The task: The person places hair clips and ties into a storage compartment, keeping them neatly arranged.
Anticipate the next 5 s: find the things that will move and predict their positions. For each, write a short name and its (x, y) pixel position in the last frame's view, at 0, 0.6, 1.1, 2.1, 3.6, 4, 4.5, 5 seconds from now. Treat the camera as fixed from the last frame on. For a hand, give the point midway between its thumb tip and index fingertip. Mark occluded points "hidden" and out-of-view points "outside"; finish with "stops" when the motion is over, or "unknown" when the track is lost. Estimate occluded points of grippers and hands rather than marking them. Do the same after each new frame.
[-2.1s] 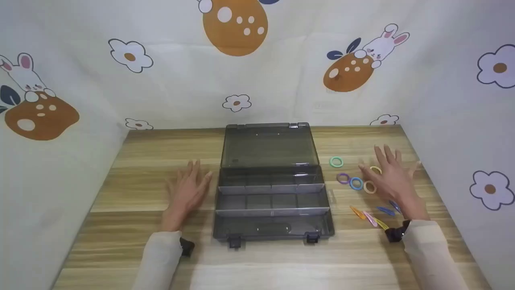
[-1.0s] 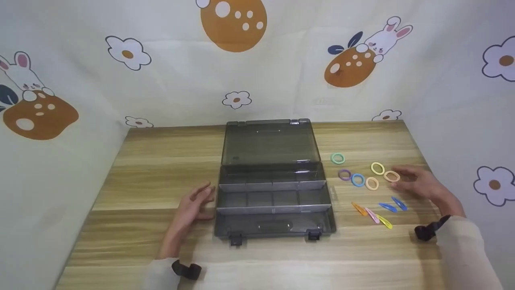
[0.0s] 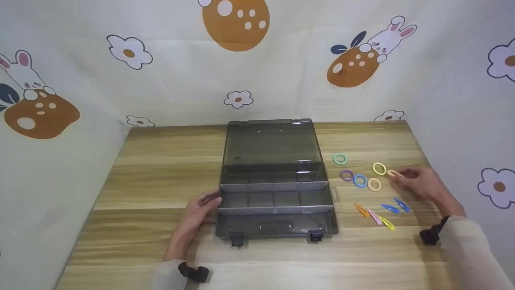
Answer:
peach hair tie: (395, 174) (383, 152) (356, 141) (283, 148) (236, 172) (233, 175) (234, 180) (234, 180)
right hand: (391, 178) (378, 157) (352, 146) (279, 154) (232, 177) (230, 180) (236, 168) (260, 161)

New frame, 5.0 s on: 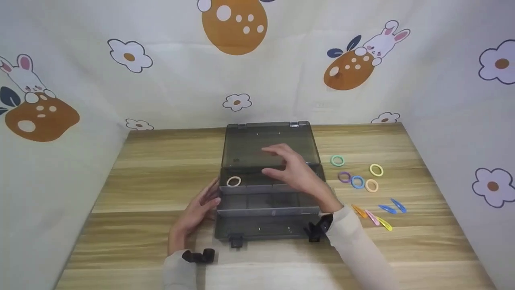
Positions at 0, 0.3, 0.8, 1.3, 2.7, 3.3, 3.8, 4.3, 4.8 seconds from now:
yellow hair tie: (376, 170) (376, 170) (376, 170) hidden (376, 170) (373, 168) (367, 159) (349, 147) (325, 140)
right hand: (259, 162) (278, 159) (321, 157) (348, 160) (371, 173) (369, 173) (364, 164) (346, 151) (322, 144)

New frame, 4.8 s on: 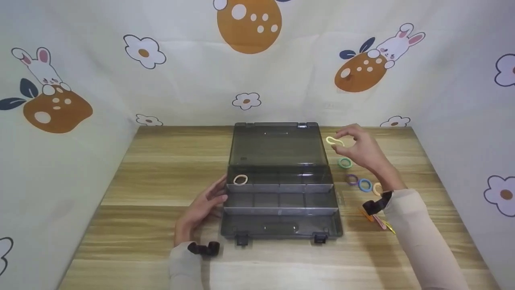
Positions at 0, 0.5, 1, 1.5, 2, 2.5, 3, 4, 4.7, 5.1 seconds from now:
yellow hair tie: (335, 142) (307, 145) (277, 154) (258, 164) (254, 176) (255, 176) (254, 183) stops
right hand: (331, 146) (304, 149) (273, 158) (254, 169) (251, 180) (252, 180) (251, 167) (298, 156) (336, 156) (340, 159)

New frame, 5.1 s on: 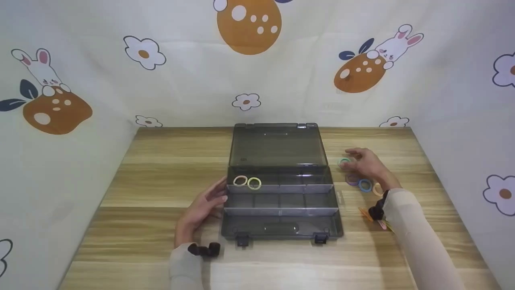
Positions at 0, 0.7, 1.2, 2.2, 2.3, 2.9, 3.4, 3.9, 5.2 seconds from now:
mint green hair tie: (344, 163) (345, 162) (345, 159) (336, 145) (333, 143) (306, 149) (283, 165) (272, 171) (270, 178)
right hand: (340, 159) (340, 165) (342, 163) (334, 149) (330, 148) (302, 153) (280, 168) (268, 175) (268, 182)

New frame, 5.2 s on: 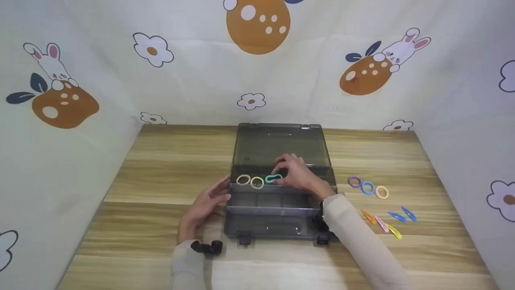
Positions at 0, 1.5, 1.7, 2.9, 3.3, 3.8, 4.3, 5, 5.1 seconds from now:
purple hair tie: (354, 182) (354, 182) (354, 182) (354, 182) (356, 180) (355, 179) (353, 178) (352, 174) (351, 171)
right hand: (271, 182) (308, 159) (323, 159) (348, 180) (349, 184) (349, 184) (348, 184) (350, 178) (350, 175)

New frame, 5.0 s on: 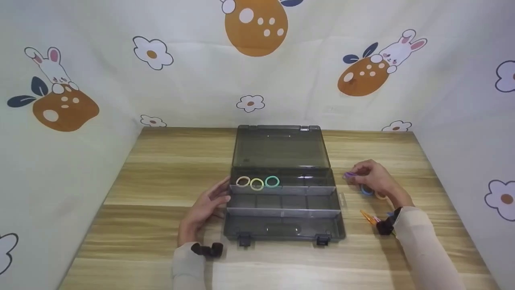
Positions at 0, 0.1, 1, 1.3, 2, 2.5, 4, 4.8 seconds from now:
purple hair tie: (351, 175) (350, 172) (326, 158) (310, 161) (289, 173) (288, 175) (286, 180) (286, 180)
right hand: (350, 179) (349, 176) (322, 163) (306, 166) (285, 178) (285, 180) (290, 175) (325, 177)

